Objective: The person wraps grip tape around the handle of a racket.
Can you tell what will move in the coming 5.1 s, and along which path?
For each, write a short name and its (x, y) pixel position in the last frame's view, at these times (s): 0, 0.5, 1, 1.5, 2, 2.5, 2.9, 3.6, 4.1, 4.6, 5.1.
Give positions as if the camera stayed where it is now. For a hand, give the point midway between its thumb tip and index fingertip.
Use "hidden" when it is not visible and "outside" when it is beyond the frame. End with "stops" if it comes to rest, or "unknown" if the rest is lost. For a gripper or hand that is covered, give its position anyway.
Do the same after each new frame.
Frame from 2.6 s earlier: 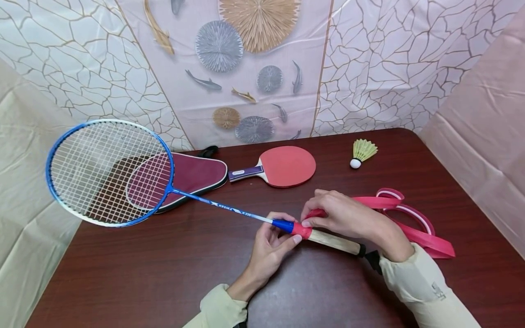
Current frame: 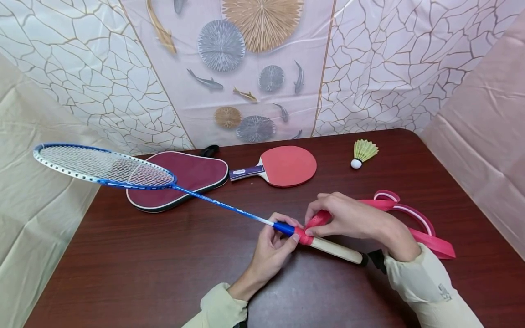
blue and white badminton racket: (175, 187) (174, 188) (171, 191) (170, 192) (170, 193) (175, 190) (169, 195) (168, 204) (166, 207) (164, 210) (163, 213)
pink grip tape: (378, 205) (378, 206) (377, 206) (376, 200) (376, 204) (376, 208) (376, 208) (372, 205) (369, 202) (368, 196) (367, 195)

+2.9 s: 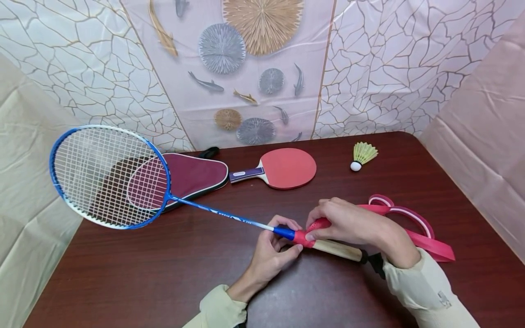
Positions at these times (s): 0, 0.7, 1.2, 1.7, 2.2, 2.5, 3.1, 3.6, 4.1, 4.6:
blue and white badminton racket: (169, 196) (168, 205) (166, 208) (165, 211) (163, 214) (161, 216) (163, 210) (157, 227) (155, 227) (156, 215)
pink grip tape: (375, 210) (371, 207) (368, 204) (367, 198) (366, 197) (366, 198) stops

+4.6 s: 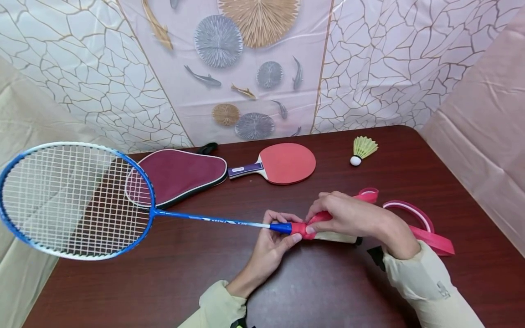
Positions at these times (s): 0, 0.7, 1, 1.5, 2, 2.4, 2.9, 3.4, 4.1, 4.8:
blue and white badminton racket: (153, 212) (170, 184) (170, 184) (170, 183) (170, 184) (170, 184) (170, 184) (171, 183) (164, 195) (163, 197)
pink grip tape: (367, 197) (362, 196) (357, 196) (354, 196) (354, 195) (328, 220) (326, 219) (323, 221) (318, 229) (329, 220)
right hand: (312, 230) (314, 232) (312, 234) (311, 235) (314, 237) (320, 233) (320, 230) (315, 233) (315, 237) (323, 232)

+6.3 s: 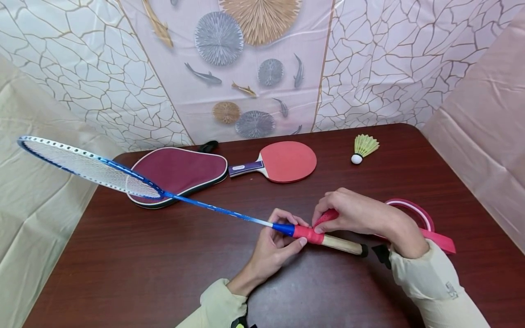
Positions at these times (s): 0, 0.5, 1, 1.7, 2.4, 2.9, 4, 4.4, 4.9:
blue and white badminton racket: (164, 193) (167, 187) (168, 187) (165, 189) (160, 195) (160, 195) (163, 202) (163, 201) (156, 213)

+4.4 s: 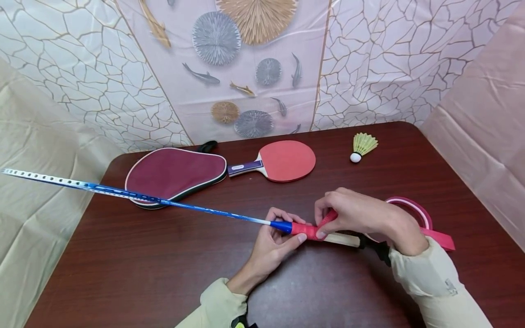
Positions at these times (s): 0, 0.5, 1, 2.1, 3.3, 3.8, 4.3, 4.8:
blue and white badminton racket: (162, 201) (155, 213) (158, 205) (163, 193) (148, 211) (151, 210) stops
pink grip tape: (329, 218) (330, 213) (327, 217) (322, 229) (330, 214) (328, 217) (326, 222) (334, 213)

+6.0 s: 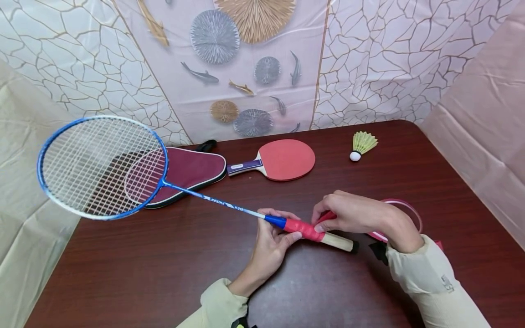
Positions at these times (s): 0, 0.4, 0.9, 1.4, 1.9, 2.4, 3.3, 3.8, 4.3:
blue and white badminton racket: (164, 182) (162, 182) (162, 181) (161, 182) (155, 186) (155, 187) (157, 185) (159, 185) (152, 191)

